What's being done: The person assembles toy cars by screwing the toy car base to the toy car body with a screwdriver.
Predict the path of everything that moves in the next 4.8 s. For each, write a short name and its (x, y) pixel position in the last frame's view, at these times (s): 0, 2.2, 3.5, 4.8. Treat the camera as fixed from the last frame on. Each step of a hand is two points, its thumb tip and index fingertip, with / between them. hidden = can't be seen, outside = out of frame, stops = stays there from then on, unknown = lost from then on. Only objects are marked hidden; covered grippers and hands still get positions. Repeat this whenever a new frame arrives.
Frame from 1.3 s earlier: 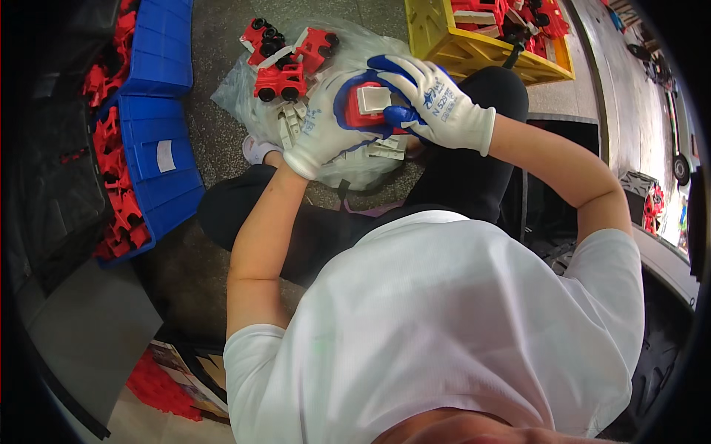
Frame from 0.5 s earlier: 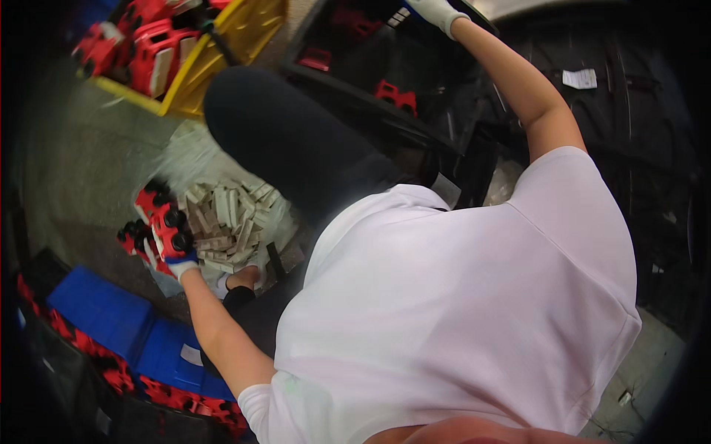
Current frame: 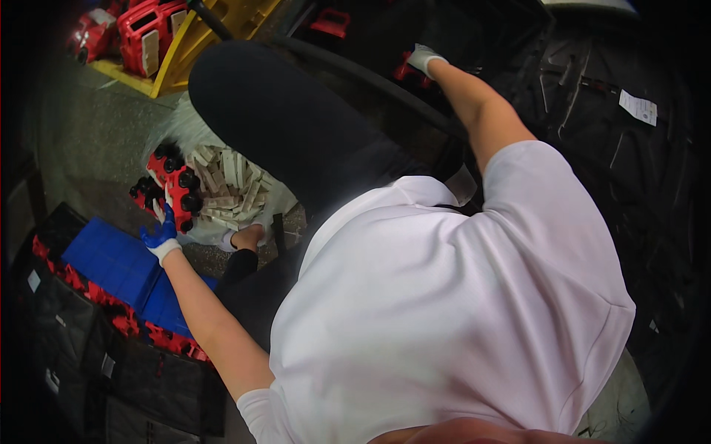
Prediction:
red toy fire truck: (411, 70) (142, 268) (200, 234) (204, 268)
left hand: (142, 213)/(144, 200) (159, 276)/(134, 274) (183, 265)/(173, 235) (240, 230)/(189, 198)
right hand: (413, 56)/(421, 49) (144, 181)/(145, 174) (204, 211)/(185, 218) (207, 196)/(190, 167)

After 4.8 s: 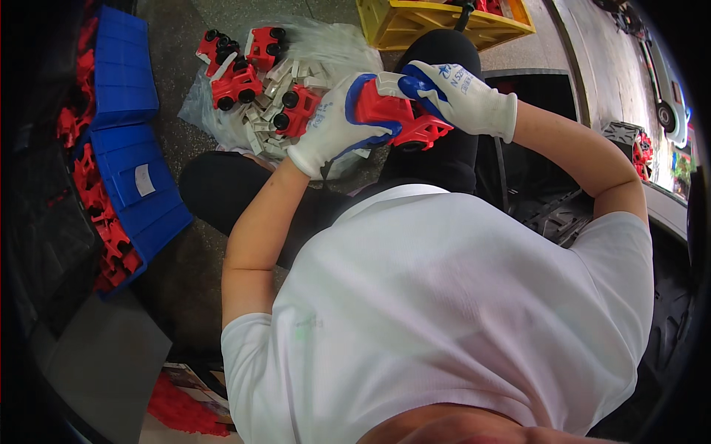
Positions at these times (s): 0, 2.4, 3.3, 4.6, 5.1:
red toy fire truck: (398, 114) (278, 79) (247, 77) stops
red toy fire truck: hidden (475, 99) (544, 92) (223, 75) (320, 105)
white plastic toy ladder: (393, 85) hidden hidden hidden (233, 69)
left hand: (389, 133)/(375, 74) (271, 75)/(282, 73) (340, 52)/(349, 42) (194, 91)/(191, 60) (259, 109)/(284, 71)
right hand: (416, 89)/(408, 64) (546, 128)/(547, 121) (581, 104)/(578, 93) (311, 64)/(306, 63) (328, 68)/(306, 74)

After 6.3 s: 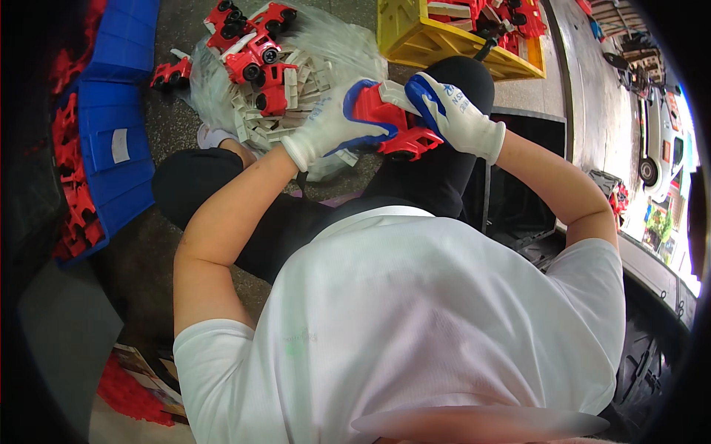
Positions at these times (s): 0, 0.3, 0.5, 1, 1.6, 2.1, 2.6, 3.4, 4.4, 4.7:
red toy fire truck: (394, 120) (394, 121) (394, 122) (366, 108) (350, 90) (324, 60) (305, 40) stops
red toy fire truck: (510, 141) (510, 141) (510, 141) (510, 141) (510, 141) (510, 141) (510, 141) (471, 146) (280, 52) hidden
white plastic toy ladder: (398, 95) (399, 93) (394, 90) (371, 109) (361, 87) (313, 38) (307, 28) stops
left hand: (385, 132)/(378, 89) (396, 127)/(385, 90) (394, 121)/(384, 88) (377, 131)/(390, 70) (372, 118)/(377, 59) (325, 56)/(315, 35) (272, 66)/(277, 67) (312, 66)/(319, 71) (253, 79)/(231, 26) (139, 35)/(155, 20)
right hand: (418, 108)/(416, 75) (421, 107)/(417, 79) (415, 98)/(418, 73) (400, 132)/(398, 85) (393, 113)/(389, 64) (360, 21)/outside (523, 141)/(522, 146) (471, 158)/(473, 160) outside (335, 102)/(338, 103)

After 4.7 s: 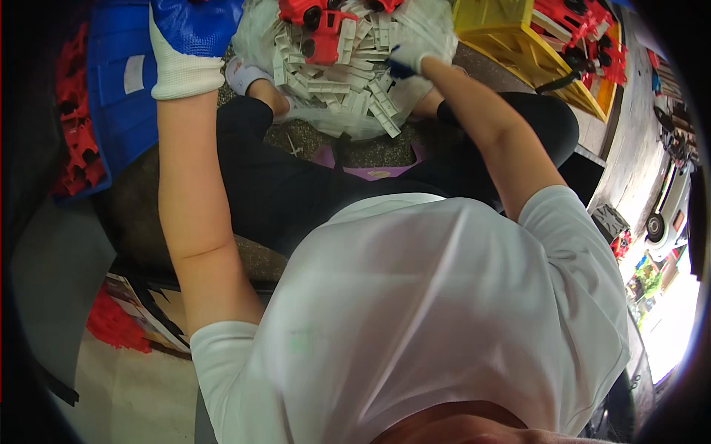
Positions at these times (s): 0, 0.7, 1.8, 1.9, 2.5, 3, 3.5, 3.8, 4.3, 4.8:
red toy fire truck: hidden hidden (406, 112) (401, 114) (473, 131) (474, 133) (467, 122) (463, 94) (485, 101) (462, 85)
white plastic toy ladder: hidden (382, 55) (419, 79) (410, 81) (480, 98) (489, 105) (486, 84) (482, 89) (495, 112) (484, 79)
left hand: outside outside (391, 132)/(392, 60) (387, 135)/(388, 64) (448, 142)/(461, 80) (469, 147)/(469, 87) (465, 123)/(472, 85) (460, 120)/(497, 64) (472, 134)/(525, 86) (460, 121)/(476, 48)
right hand: (392, 64)/(394, 64) (380, 53)/(397, 66) (463, 101)/(448, 65) (455, 100)/(440, 64) (512, 121)/(504, 92) (506, 130)/(511, 99) (503, 109)/(508, 83) (496, 124)/(512, 83) (502, 153)/(528, 104) (491, 111)/(510, 55)

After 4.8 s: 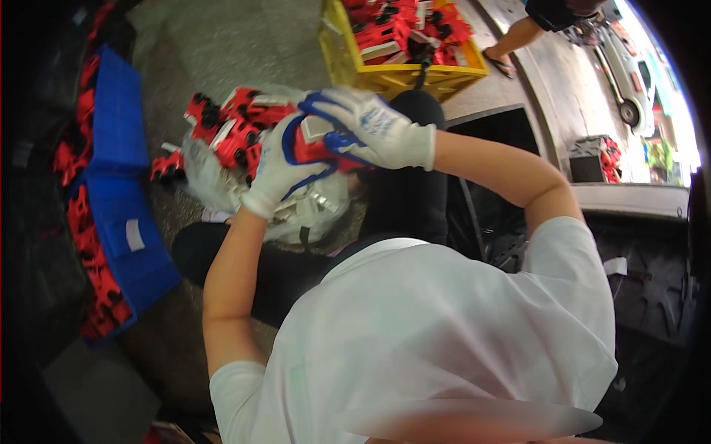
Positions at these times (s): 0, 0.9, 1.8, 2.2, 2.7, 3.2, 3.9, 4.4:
red toy fire truck: (322, 142) (302, 82) (282, 91) (276, 92) (290, 94) (340, 184) (319, 187) (321, 200)
white plastic toy ladder: (318, 128) (279, 64) (260, 75) (261, 74) (259, 72) (333, 144) (326, 152) (344, 182)
green-handled pliers: (423, 71) (441, 31) (377, 30) (429, 3) outside (323, 66) (291, 83) (380, 153)
left hand: (327, 163)/(308, 115) (286, 100)/(282, 86) (267, 107)/(264, 96) (269, 107)/(266, 96) (252, 113)/(266, 93) (279, 179)/(313, 124) (282, 178)/(301, 154) (316, 194)/(322, 177)
right hand: (334, 142)/(314, 103) (441, 46)/(442, 49) (392, 38)/(388, 43) (411, 9)/(424, 15) (412, 22)/(399, 24) (344, 126)/(327, 120) (311, 109)/(294, 108) (421, 176)/(389, 144)

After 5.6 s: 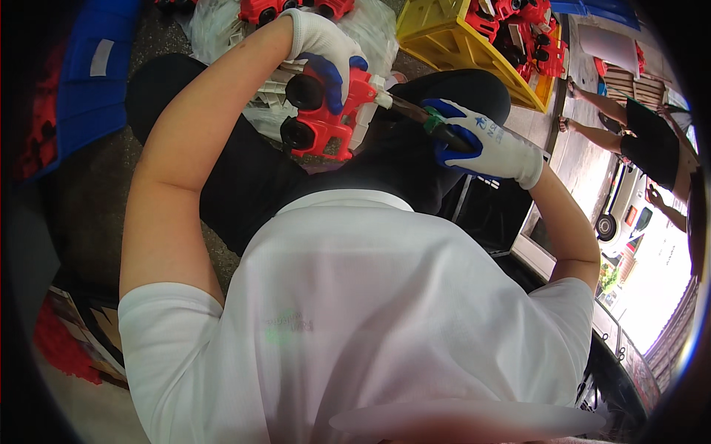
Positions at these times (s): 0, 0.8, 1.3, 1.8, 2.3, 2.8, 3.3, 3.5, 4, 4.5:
red toy fire truck: (328, 113) (335, 120) (333, 116) (326, 118) outside (411, 5) (435, 23) (435, 37) (420, 34) (424, 21)
white plastic toy ladder: (366, 117) (375, 119) (369, 122) (363, 120) (407, 22) (425, 39) (446, 56) (441, 70) (420, 61) (456, 46)
green-handled pliers: (428, 119) (435, 123) (425, 123) (414, 125) (449, 103) (444, 103) (443, 118) (451, 124) (407, 117) (454, 111)
left hand: (333, 107)/(353, 77) (339, 113)/(367, 83) (336, 115)/(349, 83) (329, 115)/(347, 83) (370, 20)/outside (373, 36)/(409, 21) (394, 42)/(438, 39) (398, 49)/(439, 48) (390, 43)/(422, 39) (393, 3)/outside
right hand: (447, 159)/(434, 123) (458, 171)/(436, 127) (445, 164)/(436, 123) (429, 164)/(427, 136) (464, 154)/(434, 126) (451, 136)/(436, 138) (443, 149)/(421, 131) (456, 150)/(433, 142) (403, 140)/(399, 145) (451, 145)/(459, 117)

